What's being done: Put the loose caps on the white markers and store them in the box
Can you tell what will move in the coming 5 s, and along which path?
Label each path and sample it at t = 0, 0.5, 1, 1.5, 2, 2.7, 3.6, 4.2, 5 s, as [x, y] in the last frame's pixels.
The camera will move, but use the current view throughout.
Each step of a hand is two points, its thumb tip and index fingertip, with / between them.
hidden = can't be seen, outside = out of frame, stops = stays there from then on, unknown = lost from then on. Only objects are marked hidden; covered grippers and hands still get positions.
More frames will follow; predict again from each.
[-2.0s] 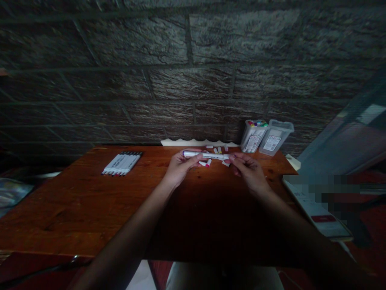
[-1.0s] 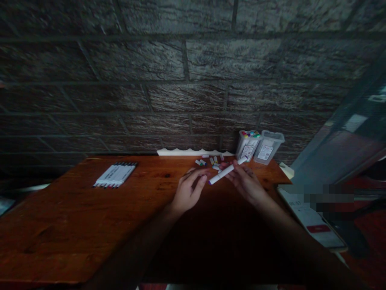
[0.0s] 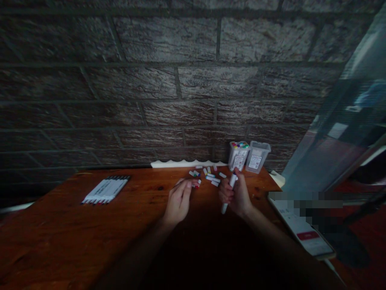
white marker with purple cap: [229, 193] [227, 191] [233, 192] [227, 188] [229, 189] [233, 191] [262, 143] [239, 143] [238, 141]
left hand: [189, 184]/[199, 185] [190, 184]/[199, 185] [191, 184]/[199, 186] [190, 183]/[197, 184] [191, 184]/[197, 184] [191, 183]/[197, 184] [205, 196]/[208, 192] stops
right hand: [236, 168]/[231, 189] [223, 175]/[220, 179] [237, 167]/[234, 187] [232, 168]/[223, 176] [239, 167]/[225, 179] [236, 166]/[232, 181] [263, 138]/[263, 135] [238, 142]/[238, 142] [235, 141]/[235, 142]

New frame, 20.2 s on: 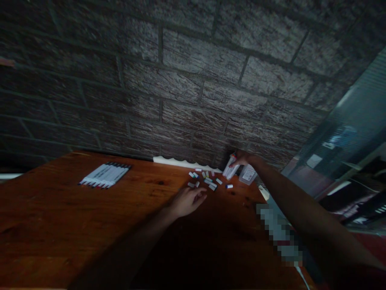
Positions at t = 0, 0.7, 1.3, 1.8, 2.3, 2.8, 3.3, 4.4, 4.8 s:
uncapped white marker: hidden hidden hidden hidden hidden hidden hidden [162, 164] [182, 174]
left hand: [205, 197]/[208, 192] [206, 197]/[207, 192] [206, 198]/[207, 193] [203, 193]/[204, 189] [196, 186]/[196, 182] [192, 184]/[192, 182] [189, 183]/[189, 181] [165, 168]/[163, 169] [182, 170]/[183, 169]
right hand: [231, 168]/[232, 163] [230, 168]/[230, 162] [238, 164]/[236, 151] [241, 169]/[237, 172] [229, 184]/[228, 182] [227, 189]/[224, 187] [225, 188]/[222, 186] [227, 186]/[224, 185] [224, 187]/[222, 183]

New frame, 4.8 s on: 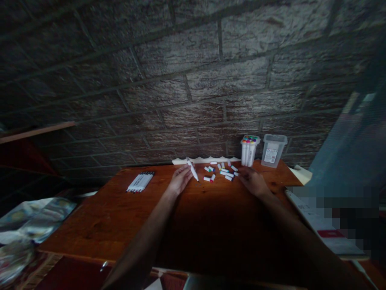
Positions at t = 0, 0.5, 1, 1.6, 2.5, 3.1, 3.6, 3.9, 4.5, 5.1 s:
uncapped white marker: [193, 171] [203, 181] [204, 180] [205, 183] [196, 176] [199, 174] [202, 176] [204, 176] [211, 178] [226, 175]
left hand: [192, 167]/[193, 166] [205, 179]/[205, 173] [208, 179]/[207, 175] [208, 179]/[207, 175] [197, 170]/[196, 171] [199, 174]/[199, 169] [200, 173]/[200, 170] [202, 174]/[202, 170] [212, 179]/[211, 174] [206, 181]/[209, 177]
right hand: [241, 176]/[238, 171] [240, 178]/[238, 176] [241, 176]/[238, 171] [237, 175]/[237, 171] [238, 177]/[240, 172] [241, 178]/[240, 177] [241, 178]/[240, 178] [241, 174]/[240, 174] [216, 186]/[223, 185] [227, 180]/[226, 176]

